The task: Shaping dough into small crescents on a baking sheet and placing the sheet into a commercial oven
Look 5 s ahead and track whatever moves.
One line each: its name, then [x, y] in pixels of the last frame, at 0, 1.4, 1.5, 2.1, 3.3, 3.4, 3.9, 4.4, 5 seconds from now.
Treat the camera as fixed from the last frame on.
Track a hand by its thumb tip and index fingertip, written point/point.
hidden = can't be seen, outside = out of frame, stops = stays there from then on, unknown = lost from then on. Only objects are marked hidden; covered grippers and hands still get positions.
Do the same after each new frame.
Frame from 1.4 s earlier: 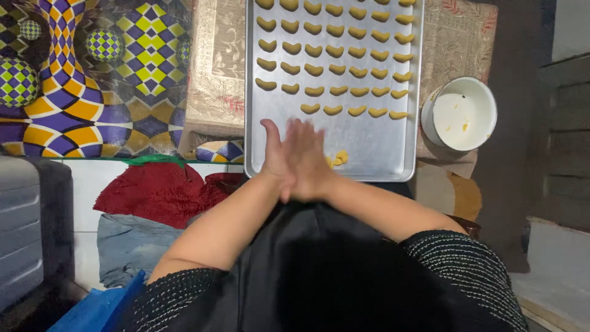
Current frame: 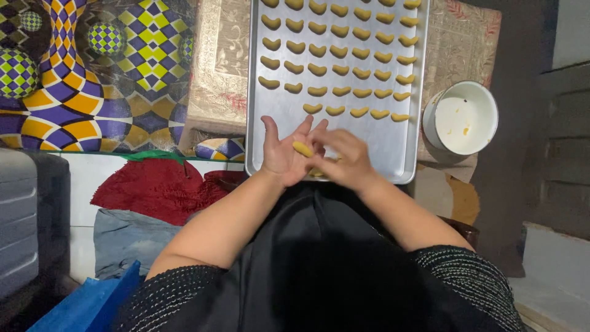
yellow dough piece: [302, 148] [287, 106] stops
yellow dough piece: [328, 157] [328, 157] [328, 157] [339, 158] [330, 157] [327, 155] [318, 151] [309, 149] [303, 146]
yellow dough piece: hidden hidden hidden hidden hidden hidden hidden [325, 145] [346, 152]
left hand: [258, 120]/[313, 115] [269, 116]/[275, 129] [269, 116]/[275, 129] [289, 122]/[290, 128] [318, 135]/[319, 145] [314, 131]/[316, 142] [315, 141]/[316, 134] [319, 148]/[312, 134] [297, 121]/[320, 127]
right hand: [304, 157]/[313, 133] [290, 113]/[291, 105] [291, 115]/[291, 103] [340, 167]/[330, 148] [324, 168]/[330, 157] [326, 162]/[324, 148] [318, 149]/[319, 140] [323, 144]/[321, 136] [296, 157]/[298, 148]

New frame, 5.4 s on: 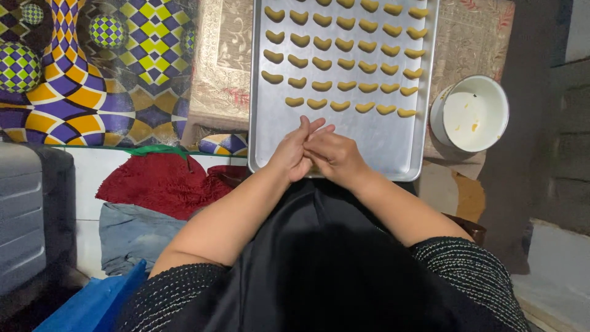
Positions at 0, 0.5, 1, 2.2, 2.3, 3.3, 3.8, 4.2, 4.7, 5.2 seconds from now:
yellow dough piece: [300, 140] [293, 137] hidden [308, 151] [308, 152] [307, 152] [306, 152] [306, 153] [305, 154] [308, 148]
left hand: [302, 116]/[322, 122] [276, 102]/[306, 104] [276, 107]/[328, 114] [270, 112]/[310, 110] [269, 109]/[313, 107] [271, 116]/[319, 117] [282, 116]/[325, 112] [272, 117]/[305, 101] [270, 120]/[307, 102] [272, 118]/[310, 102]
right hand: [303, 152]/[300, 147] [330, 145]/[327, 138] [302, 148]/[304, 115] [292, 162]/[302, 110] [293, 161]/[308, 103] [282, 164]/[307, 105] [304, 141]/[328, 85] [286, 157]/[298, 112] [291, 149]/[320, 91] [300, 132]/[322, 93]

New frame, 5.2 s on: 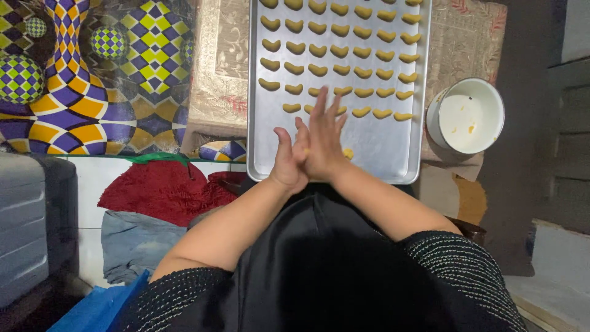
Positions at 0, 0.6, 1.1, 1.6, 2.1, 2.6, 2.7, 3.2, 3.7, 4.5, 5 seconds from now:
yellow dough piece: [306, 151] [304, 149] [294, 153] [268, 104] stops
yellow dough piece: [348, 153] [348, 153] [348, 153] [348, 153] [348, 153] [348, 153] [348, 153] [342, 155] [338, 161] hidden hidden
left hand: [270, 122]/[308, 106] [261, 120]/[312, 114] [285, 116]/[298, 129] [289, 132]/[294, 136] [289, 135]/[288, 133] [289, 136]/[283, 130] [288, 133]/[282, 127] [292, 132]/[290, 126] [300, 137]/[300, 132] [274, 116]/[320, 121] [270, 117]/[312, 112]
right hand: [298, 136]/[319, 97] [299, 163]/[306, 144] [298, 155]/[297, 149] [275, 107]/[276, 103] [281, 105]/[279, 93] [284, 106]/[279, 101] [294, 112]/[290, 108] [331, 149]/[328, 148] [334, 162]/[334, 154] [285, 173]/[282, 127] [285, 160]/[298, 112]

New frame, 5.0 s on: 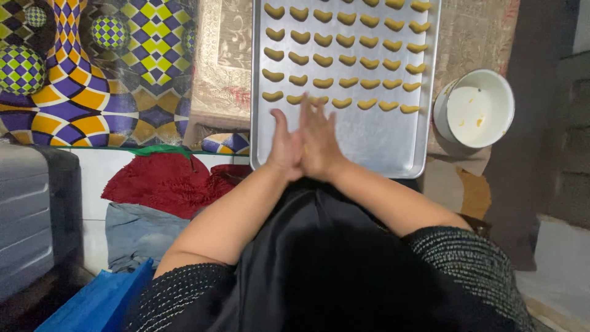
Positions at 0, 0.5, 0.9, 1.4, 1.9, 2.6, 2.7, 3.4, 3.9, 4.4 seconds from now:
yellow dough piece: hidden hidden hidden [309, 148] [311, 147] [322, 152] [324, 153] [336, 159] [336, 155] [337, 152]
left hand: [272, 110]/[315, 105] [286, 134]/[325, 110] [277, 110]/[333, 117] [283, 113]/[335, 128] [303, 114]/[325, 124] [301, 119]/[317, 123] [305, 120]/[317, 124] [300, 114]/[352, 126] [321, 121]/[360, 126] [297, 114]/[352, 124]
right hand: [286, 154]/[301, 106] [301, 142]/[318, 93] [294, 144]/[316, 91] [310, 155]/[308, 142] [313, 146]/[311, 138] [306, 155]/[303, 148] [309, 153]/[306, 148] [332, 139]/[339, 101] [317, 185]/[332, 124] [366, 128]/[362, 109]

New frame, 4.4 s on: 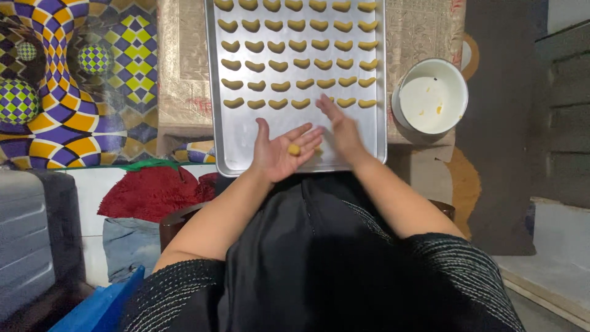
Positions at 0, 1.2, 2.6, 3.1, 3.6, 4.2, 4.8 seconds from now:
tiny dough scrap: hidden [326, 147] [332, 132] stops
left hand: [256, 117]/[310, 122] [259, 118]/[300, 114] [269, 114]/[314, 119] [285, 123]/[329, 126] [268, 126]/[304, 121] [273, 114]/[301, 123] [275, 120]/[321, 129]
right hand: [318, 123]/[316, 106] [326, 149]/[325, 142] [287, 160]/[293, 111] [288, 157]/[302, 106] [286, 165]/[300, 107] [277, 157]/[301, 108] [305, 147]/[315, 98]

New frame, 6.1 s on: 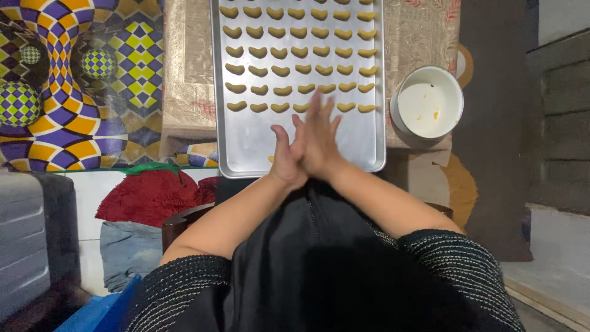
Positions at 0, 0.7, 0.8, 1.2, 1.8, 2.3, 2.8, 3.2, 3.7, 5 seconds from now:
yellow dough piece: hidden hidden hidden [299, 151] [288, 160] [282, 127] stops
left hand: [268, 120]/[303, 104] [267, 125]/[302, 113] [267, 120]/[309, 109] [260, 126]/[309, 120] [279, 123]/[281, 121] [253, 122]/[260, 127] [261, 132]/[264, 134] [269, 133]/[266, 131] [289, 128]/[321, 136] [270, 123]/[321, 127]
right hand: [294, 124]/[328, 86] [290, 136]/[314, 94] [292, 135]/[315, 94] [311, 147]/[320, 102] [291, 161]/[289, 159] [288, 131]/[286, 126] [287, 138]/[286, 128] [297, 169]/[294, 161] [298, 152]/[301, 134] [284, 181]/[291, 121]

